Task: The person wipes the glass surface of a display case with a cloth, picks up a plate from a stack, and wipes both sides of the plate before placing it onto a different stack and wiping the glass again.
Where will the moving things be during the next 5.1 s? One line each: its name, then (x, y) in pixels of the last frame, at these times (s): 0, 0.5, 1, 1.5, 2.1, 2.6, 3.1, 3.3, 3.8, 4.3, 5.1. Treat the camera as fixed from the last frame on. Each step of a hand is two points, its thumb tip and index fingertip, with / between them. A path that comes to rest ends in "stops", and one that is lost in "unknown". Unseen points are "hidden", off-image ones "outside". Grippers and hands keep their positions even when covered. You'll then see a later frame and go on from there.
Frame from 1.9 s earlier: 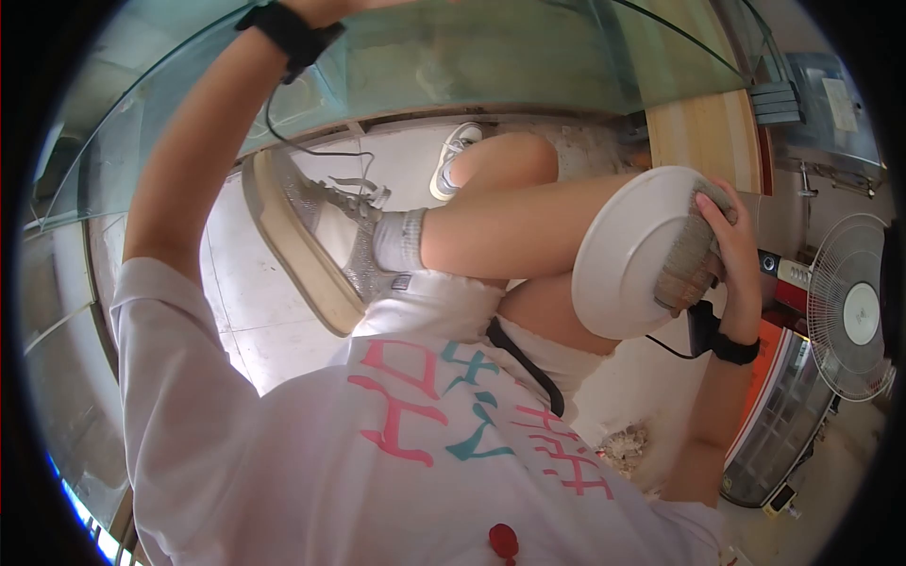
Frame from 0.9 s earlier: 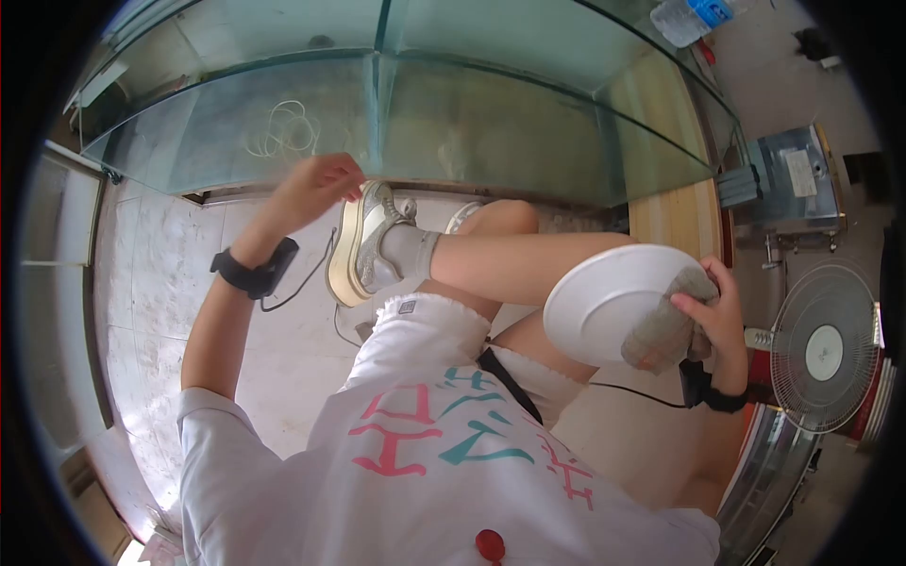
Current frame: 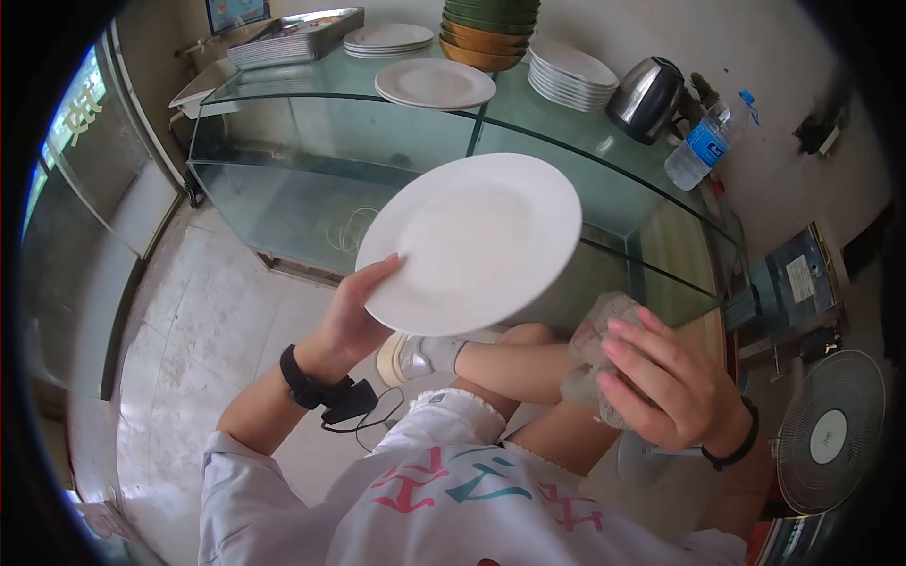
grey-brown checked cloth: (602, 354) (673, 429) (673, 460) (695, 434) (688, 433) (670, 433) (695, 166) (630, 119) (613, 137) stops
white round plate: (469, 243) (443, 84) (433, 80) (445, 87) (445, 87) (441, 81) (437, 83) (438, 80) (450, 78) (448, 75) (408, 46)
left hand: (396, 253)/(422, 248) (400, 84)/(407, 85) (392, 82)/(397, 81) (393, 89)/(393, 95) (402, 94)/(400, 113) (414, 91)/(423, 92) (412, 97)/(415, 100) (412, 92)/(417, 99) (417, 88)/(417, 100) (403, 80)/(404, 102) (354, 51)/(350, 59)
right hand: (619, 388)/(611, 380) (702, 441)/(712, 416) (698, 471)/(709, 449) (714, 450)/(730, 429) (700, 460)/(721, 440) (684, 444)/(706, 421) (719, 145)/(728, 125) (643, 112)/(633, 88) (556, 111)/(570, 108) (562, 110)/(575, 108) (564, 108)/(576, 105)

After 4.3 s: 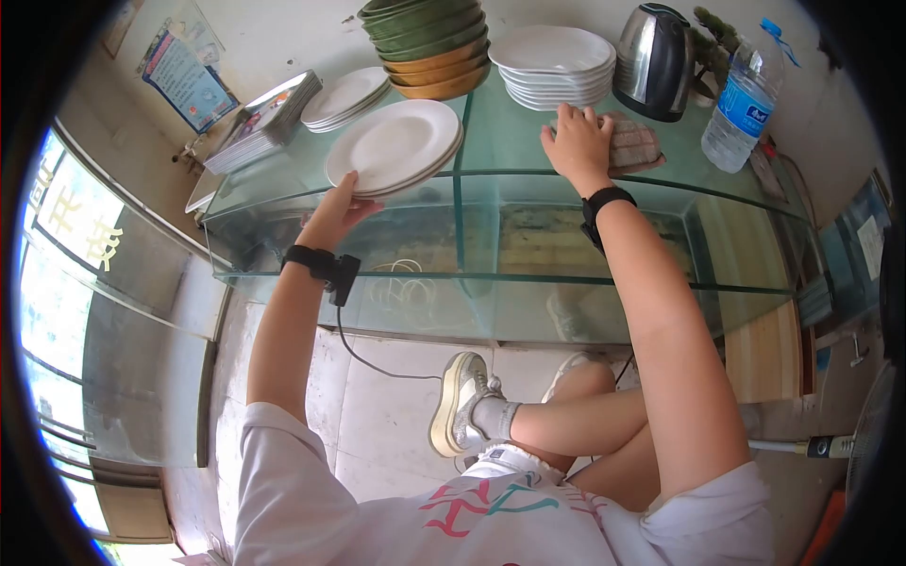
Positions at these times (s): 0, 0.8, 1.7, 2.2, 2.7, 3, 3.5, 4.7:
white round plate: (392, 143) (332, 134) (329, 102) (344, 90) (344, 90) (344, 90) (344, 90) hidden
white round plate: hidden (398, 149) (398, 149) (398, 149) (398, 149) (398, 149) (396, 147) (337, 95)
left hand: (350, 167)/(366, 185) (287, 159)/(288, 168) (301, 115)/(304, 116) (303, 133)/(307, 119) (306, 135)/(313, 137) (349, 176)/(346, 207) (339, 172)/(343, 184) (289, 130)/(294, 121)

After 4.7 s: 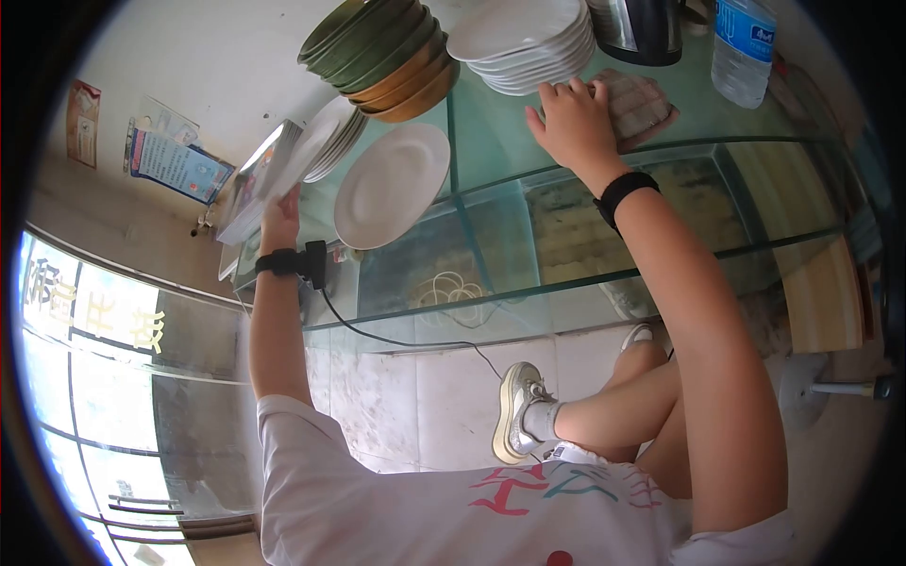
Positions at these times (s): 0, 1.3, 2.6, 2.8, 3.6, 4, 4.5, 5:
grey-brown checked cloth: (633, 109) (630, 112) (631, 107) (632, 106) (651, 155) (561, 352) (544, 333) (533, 320)
white round plate: (392, 185) (393, 185) (313, 136) stops
left hand: (278, 193)/(281, 181) (348, 238)/(369, 245) (290, 159)/(309, 168) (302, 162)/(309, 165) (460, 242)/(430, 193) (566, 323)/(552, 271) (522, 317)/(512, 260) (511, 326)/(515, 305)
right hand: (534, 110)/(548, 99) (532, 108)/(549, 104) (537, 106)/(550, 104) (536, 106)/(550, 105) (579, 163)/(587, 135) (566, 329)/(569, 267) (556, 300)/(551, 266) (562, 332)/(548, 309)

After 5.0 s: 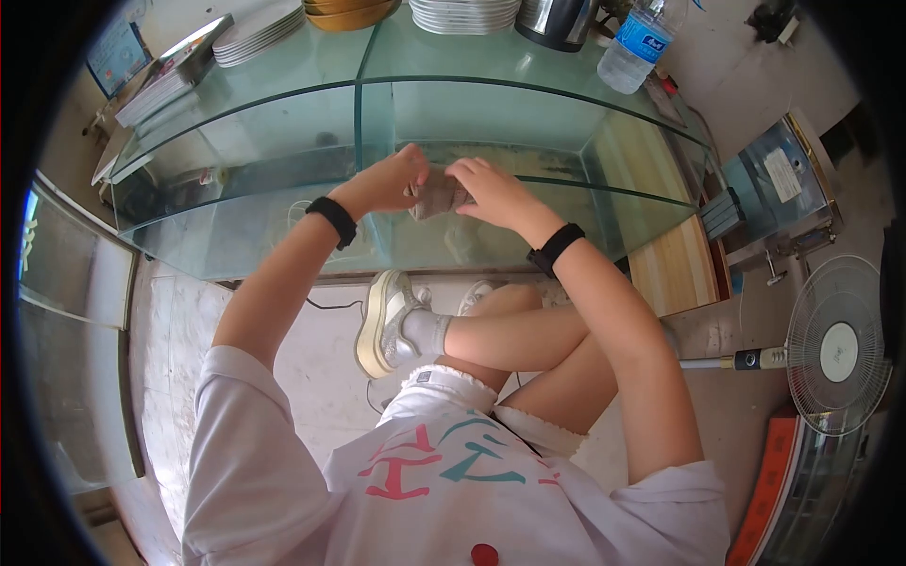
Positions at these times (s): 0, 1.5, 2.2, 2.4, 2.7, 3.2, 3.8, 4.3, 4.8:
grey-brown checked cloth: (436, 194) (625, 204) (609, 189) (618, 193) (607, 191) (532, 186) (431, 191) (427, 193) (435, 193)
left hand: (412, 200)/(421, 179) (623, 220)/(618, 194) (639, 211)/(638, 198) (634, 210)/(634, 200) (620, 205)/(622, 199) (533, 209)/(523, 184) (447, 205)/(439, 173) (444, 207)/(433, 192) (451, 208)/(442, 186)
right hand: (461, 208)/(453, 182) (630, 215)/(630, 200) (632, 219)/(634, 204) (634, 216)/(636, 200) (626, 215)/(626, 197) (538, 208)/(542, 187) (457, 204)/(456, 192) (450, 211)/(450, 209) (458, 207)/(455, 198)

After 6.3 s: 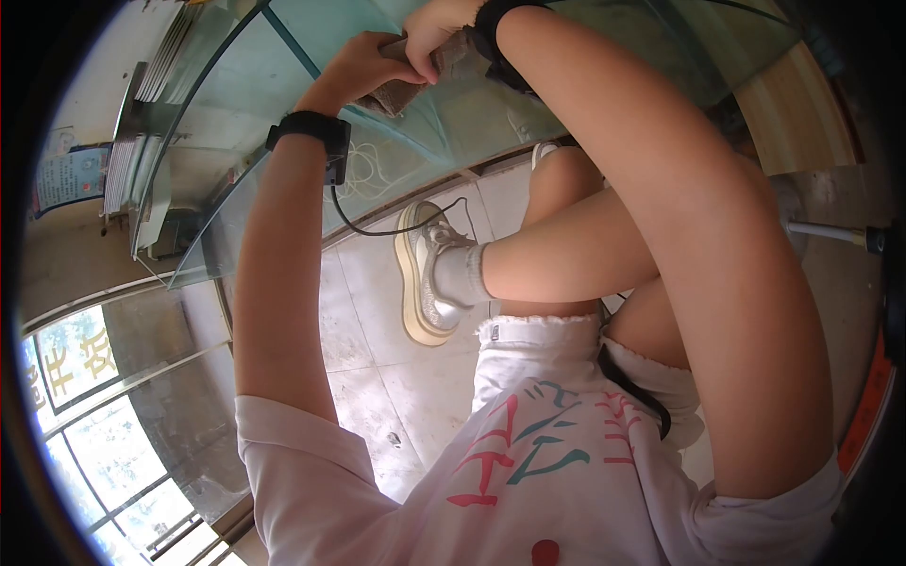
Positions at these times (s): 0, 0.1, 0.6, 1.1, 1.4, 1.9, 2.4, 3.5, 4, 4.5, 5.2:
grey-brown checked cloth: (403, 79) (402, 79) (396, 79) (394, 79) (381, 79) (345, 89) (376, 84) (401, 64) (383, 77) (410, 59) (468, 65)
right hand: (439, 83)/(435, 79) (437, 81)/(434, 77) (428, 81)/(427, 78) (428, 83)/(427, 79) (418, 76)/(418, 69) (375, 89)/(373, 67) (399, 87)/(391, 67) (427, 62)/(395, 34) (403, 98)/(416, 72) (403, 44)/(411, 28) (462, 63)/(491, 56)

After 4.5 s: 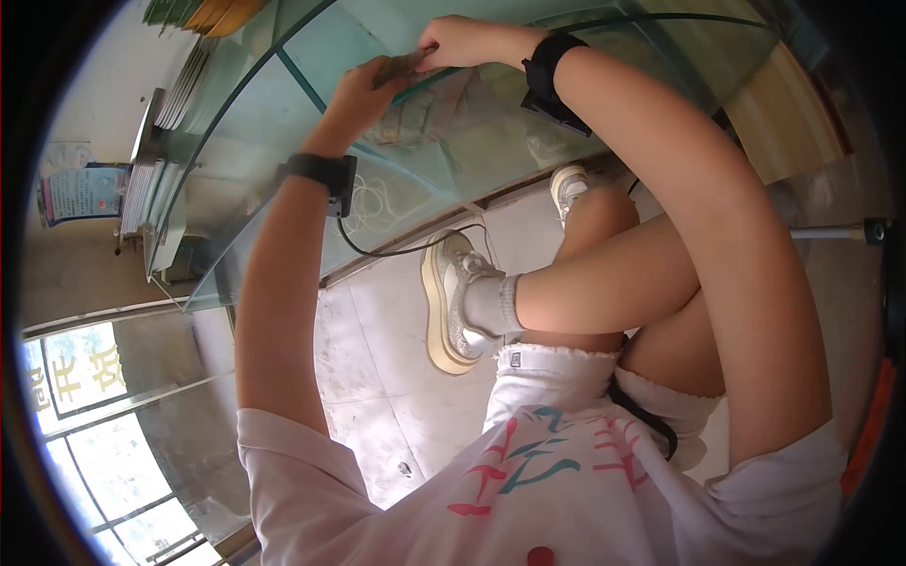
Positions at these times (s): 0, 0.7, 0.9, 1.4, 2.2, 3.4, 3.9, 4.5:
grey-brown checked cloth: (422, 99) (477, 105) (477, 107) (474, 100) (477, 101) (438, 128) (434, 118) (524, 67)
left hand: (400, 77)/(399, 66) (480, 111)/(458, 87) (489, 113)/(464, 82) (491, 98)/(468, 62) (493, 99)/(465, 67) (427, 133)/(420, 128) (429, 130)/(411, 96) (508, 93)/(489, 56)
right hand: (415, 85)/(422, 68) (471, 104)/(498, 94) (486, 111)/(507, 91) (495, 100)/(494, 84) (494, 107)/(491, 93) (434, 144)/(439, 128) (438, 123)/(424, 95) (546, 81)/(544, 62)

